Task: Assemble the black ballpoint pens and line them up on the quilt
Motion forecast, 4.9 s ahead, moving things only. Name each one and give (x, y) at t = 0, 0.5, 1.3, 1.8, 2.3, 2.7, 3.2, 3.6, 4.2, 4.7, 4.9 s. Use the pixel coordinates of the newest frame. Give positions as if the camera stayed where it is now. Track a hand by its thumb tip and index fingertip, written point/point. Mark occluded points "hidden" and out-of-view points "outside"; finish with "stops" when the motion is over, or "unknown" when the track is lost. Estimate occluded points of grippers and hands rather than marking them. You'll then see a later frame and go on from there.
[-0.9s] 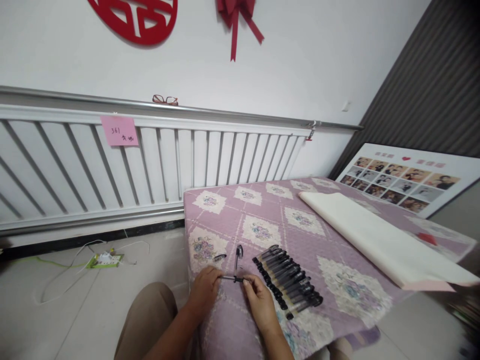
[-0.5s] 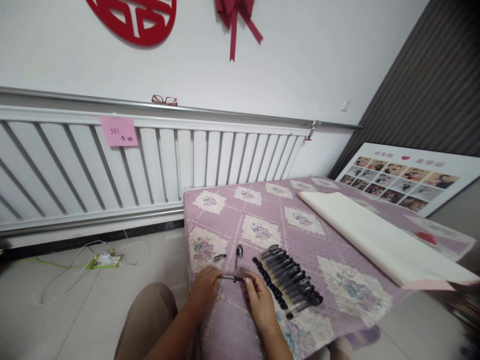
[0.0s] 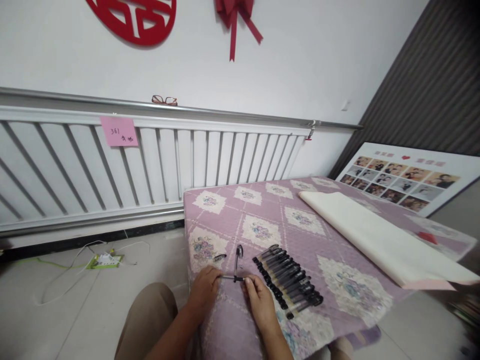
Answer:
black ballpoint pen: (229, 277) (228, 277) (235, 278) (226, 262) (226, 261) (228, 263) (232, 276) (237, 280) stops
clear pen cap with black clip: (240, 251) (240, 251) (240, 251) (240, 251) (240, 249) (253, 246) (261, 282) (261, 284) (249, 284) stops
left hand: (218, 279)/(224, 278) (217, 279)/(224, 279) (231, 281)/(235, 280) (223, 266)/(228, 265) (222, 265)/(227, 264) (224, 266)/(228, 269) (231, 276)/(228, 283) (232, 282)/(229, 286) (232, 284)/(232, 286) (233, 284)/(237, 285) (233, 284)/(237, 285)
right hand: (246, 278)/(242, 282) (244, 280)/(241, 281) (247, 277)/(243, 278) (244, 261)/(240, 262) (243, 249)/(240, 244) (247, 247)/(248, 244) (261, 279)/(267, 274) (261, 281)/(264, 275) (250, 284)/(250, 276) (249, 284)/(247, 273) (249, 284)/(248, 272)

